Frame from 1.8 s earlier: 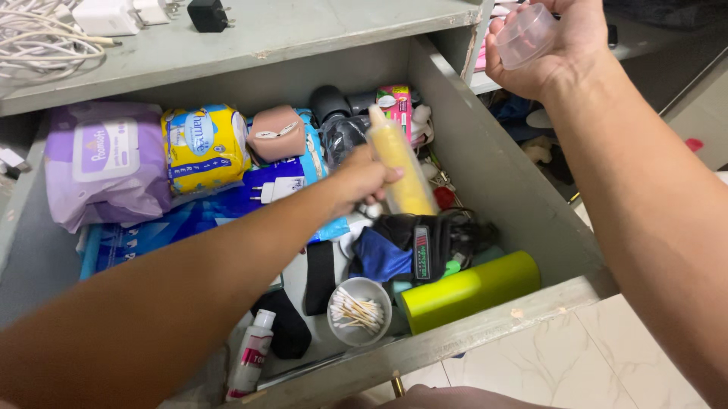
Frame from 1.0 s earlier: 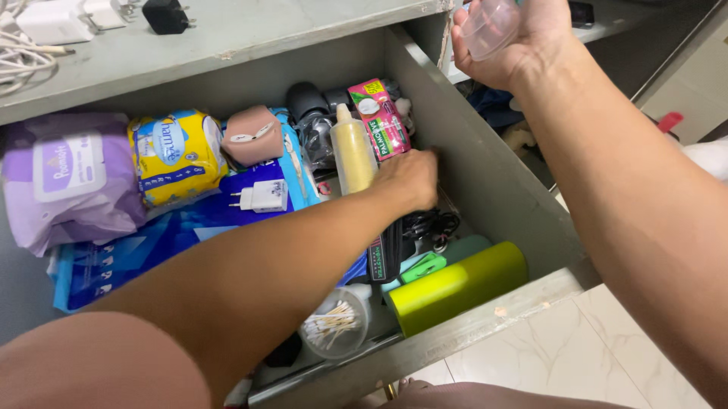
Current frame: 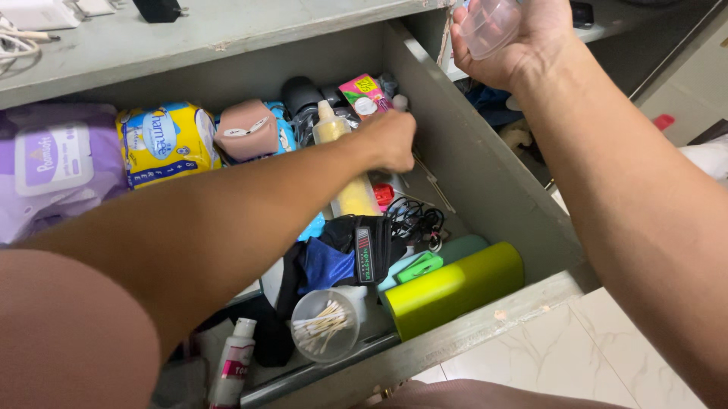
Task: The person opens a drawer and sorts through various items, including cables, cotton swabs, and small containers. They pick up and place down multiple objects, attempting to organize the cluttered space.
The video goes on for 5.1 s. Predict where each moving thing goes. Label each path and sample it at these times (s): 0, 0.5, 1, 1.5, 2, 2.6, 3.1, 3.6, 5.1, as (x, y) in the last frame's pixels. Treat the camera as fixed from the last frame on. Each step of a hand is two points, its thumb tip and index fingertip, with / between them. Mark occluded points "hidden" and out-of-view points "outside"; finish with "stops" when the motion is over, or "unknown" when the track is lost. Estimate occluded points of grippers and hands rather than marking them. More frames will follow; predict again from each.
clear round plastic lid: (491, 25) (484, 26) (482, 26) (486, 24) (484, 23) (484, 23) (481, 31) (464, 34) (485, 77)
pink Palmolive sachets: (366, 100) (366, 100) (366, 100) (371, 112) (374, 95) (364, 79) (356, 64) stops
black smartphone: (581, 15) (581, 15) (581, 15) (581, 15) (581, 15) (581, 15) (581, 15) (581, 15) (540, 6)
left hand: (398, 156)/(399, 150) (395, 189)/(400, 179) (400, 183)/(407, 172) (417, 148)/(418, 150) (396, 153)/(398, 150) (393, 125)/(384, 100) (325, 91)/(324, 87) (441, 54)/(437, 7) (491, 92)/(451, 68)
right hand: outside outside outside outside outside outside outside outside/(434, 2) (552, 17)/outside

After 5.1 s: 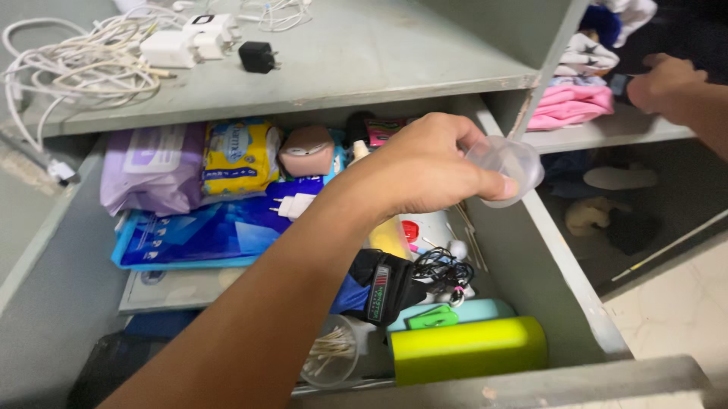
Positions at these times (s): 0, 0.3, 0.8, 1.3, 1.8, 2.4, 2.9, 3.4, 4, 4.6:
clear round plastic lid: (507, 172) (506, 177) (503, 183) (505, 175) (511, 84) (627, 137) (656, 136) (651, 128) (642, 127) (638, 127)
white cotton balls: (457, 248) (457, 248) (457, 248) (457, 248) (457, 248) (446, 224) (437, 205) hidden hidden hidden
black smartphone: (623, 86) (611, 84) (642, 89) (656, 99) (646, 97) (620, 93) stops
left hand: (505, 191)/(480, 153) (505, 201)/(484, 165) (504, 206)/(480, 167) (505, 202)/(485, 161) (480, 78)/(474, 88) (462, 218)/(456, 213) (457, 193)/(458, 201) (438, 204)/(441, 201) (435, 210)/(434, 201) (438, 233)/(442, 220)
right hand: (635, 99)/(626, 75) (631, 93)/(607, 71) (655, 104)/(641, 85) (697, 113)/(697, 95) (501, 125)/(506, 54) (646, 117)/(651, 129) (646, 121)/(693, 117) (626, 118)/(699, 103) (620, 113)/(687, 100) (612, 117)/(680, 104)

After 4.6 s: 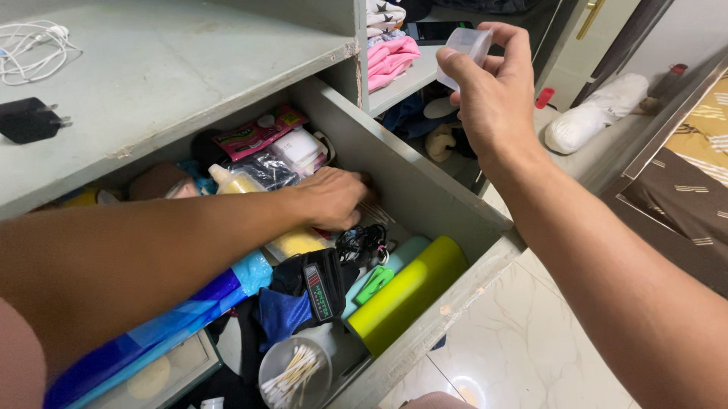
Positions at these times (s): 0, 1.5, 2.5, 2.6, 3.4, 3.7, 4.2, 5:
clear round plastic lid: (463, 57) (464, 62) (394, 78) (389, 77) (342, 97) (360, 102) (347, 54) (342, 53)
bunch of loose cotton swabs: (377, 212) (370, 211) (345, 158) (335, 156) (311, 127) (314, 109) (305, 49) (303, 50)
black smartphone: (438, 32) (438, 32) (438, 32) (438, 32) (438, 32) (475, 32) (457, 38) (446, 31)
left hand: (351, 214)/(348, 201) (344, 224)/(351, 208) (340, 152)/(346, 139) (330, 145)/(333, 126) (332, 96)/(331, 120) (344, 95)/(333, 123) (331, 47)/(317, 83) (327, 48)/(316, 80)
right hand: (444, 54)/(481, 29) (444, 63)/(481, 35) (383, 111)/(390, 35) (379, 111)/(385, 30) (379, 148)/(329, 64) (468, 31)/outside (462, 59)/(454, 26) (453, 44)/(443, 14)

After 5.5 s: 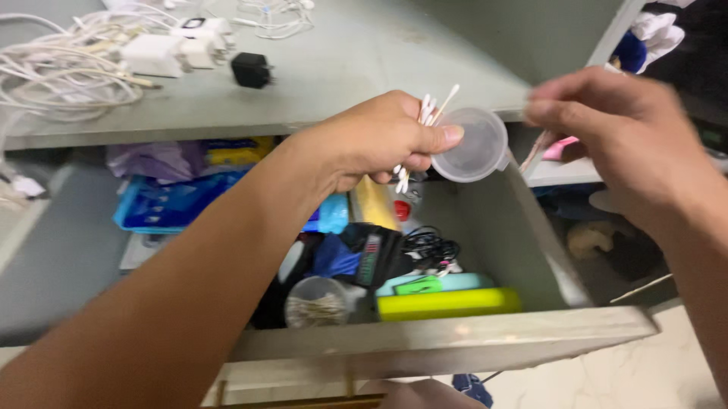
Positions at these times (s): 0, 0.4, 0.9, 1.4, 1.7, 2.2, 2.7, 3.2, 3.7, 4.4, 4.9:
clear round plastic lid: (469, 144) (461, 154) (454, 208) (421, 234) (454, 209) (520, 190) (468, 218) (336, 382) (342, 395) (475, 148) (528, 157)
yellow tube in clear packaging: (373, 201) (373, 201) (373, 201) (373, 201) (373, 201) (373, 201) (373, 201) (373, 201) (373, 201) (355, 208) (411, 167)
bunch of loose cotton swabs: (420, 136) (369, 161) (293, 370) (273, 378) (283, 375) (273, 383) (262, 392) stops
white cotton balls: hidden hidden hidden hidden hidden (295, 337) (293, 269) (280, 323) (280, 351) (292, 347) (292, 347)
black smartphone: (650, 123) (643, 136) (627, 168) stops
left hand: (454, 134)/(436, 153) (393, 169)/(394, 184) (270, 349)/(278, 338) (266, 347)/(267, 342) (250, 397)/(256, 366) (281, 373)/(285, 372) (285, 282)/(307, 273) (262, 332)/(278, 319) (272, 355)/(276, 339) (345, 211)/(342, 205) (410, 180)/(387, 147)
right hand: (545, 109)/(536, 102) (467, 158)/(474, 141) (457, 214)/(485, 182) (423, 241)/(445, 211) (458, 214)/(491, 187) (522, 200)/(560, 178) (488, 167)/(473, 164) (309, 408)/(288, 345) outside/(287, 375) (459, 107)/(468, 116) (540, 120)/(539, 137)

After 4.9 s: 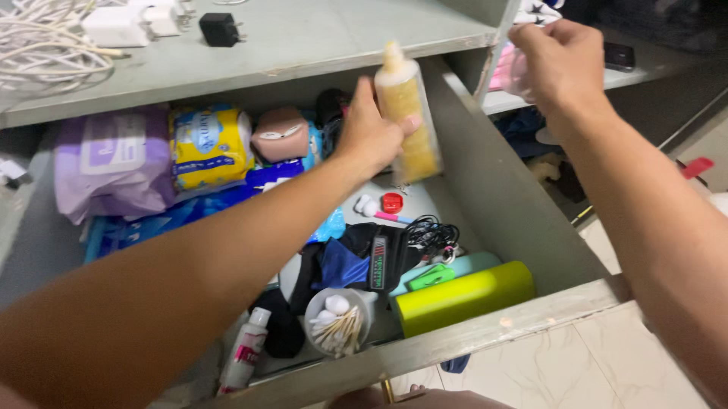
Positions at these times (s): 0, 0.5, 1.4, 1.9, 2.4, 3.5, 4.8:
clear round plastic lid: (514, 70) (508, 76) (498, 83) (481, 93) (457, 97) (429, 125) (498, 53)
yellow tube in clear packaging: (406, 116) (444, 175) (446, 202) stops
black and blue glove with tangled black cable: (369, 259) (369, 259) (385, 265) (355, 257) (315, 261) (331, 294) (331, 294)
green plastic clip: (430, 278) (430, 278) (430, 278) (416, 273) (376, 256) (385, 244) (385, 244)
left hand: (413, 120)/(384, 96) (439, 158)/(429, 162) (460, 261)/(425, 241) (397, 240)/(398, 231) (354, 257)/(361, 243) (363, 210)/(368, 199) (440, 169)/(423, 174)
right hand: (520, 33)/(519, 52) (505, 38)/(510, 56) (489, 44)/(498, 64) (473, 57)/(481, 73) (440, 62)/(449, 79) (410, 99)/(408, 109) (513, 11)/(512, 21)

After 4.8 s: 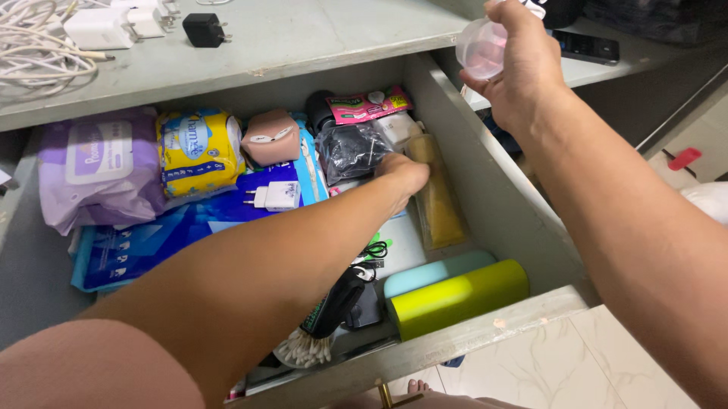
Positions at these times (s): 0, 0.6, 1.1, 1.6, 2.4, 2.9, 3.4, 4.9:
clear round plastic lid: (482, 49) (481, 50) (469, 51) (464, 51) (464, 50) (464, 55) (466, 57) (457, 57)
small pink pouch: (271, 136) (271, 136) (271, 136) (271, 131) (369, 101) (393, 162) (398, 203) (382, 202)
left hand: (430, 166)/(413, 172) (427, 184)/(408, 178) (361, 157)/(368, 140) (289, 132)/(289, 126) (357, 112)/(361, 85) (393, 158)/(400, 145) (395, 212)/(400, 199) (365, 192)/(362, 167)
right hand: (496, 6)/(496, 17) (492, 10)/(493, 16) (480, 9)/(482, 17) (472, 13)/(476, 17) (472, 10)/(475, 19) (475, 13)/(476, 20) (474, 17)/(477, 22) (462, 19)/(467, 25)

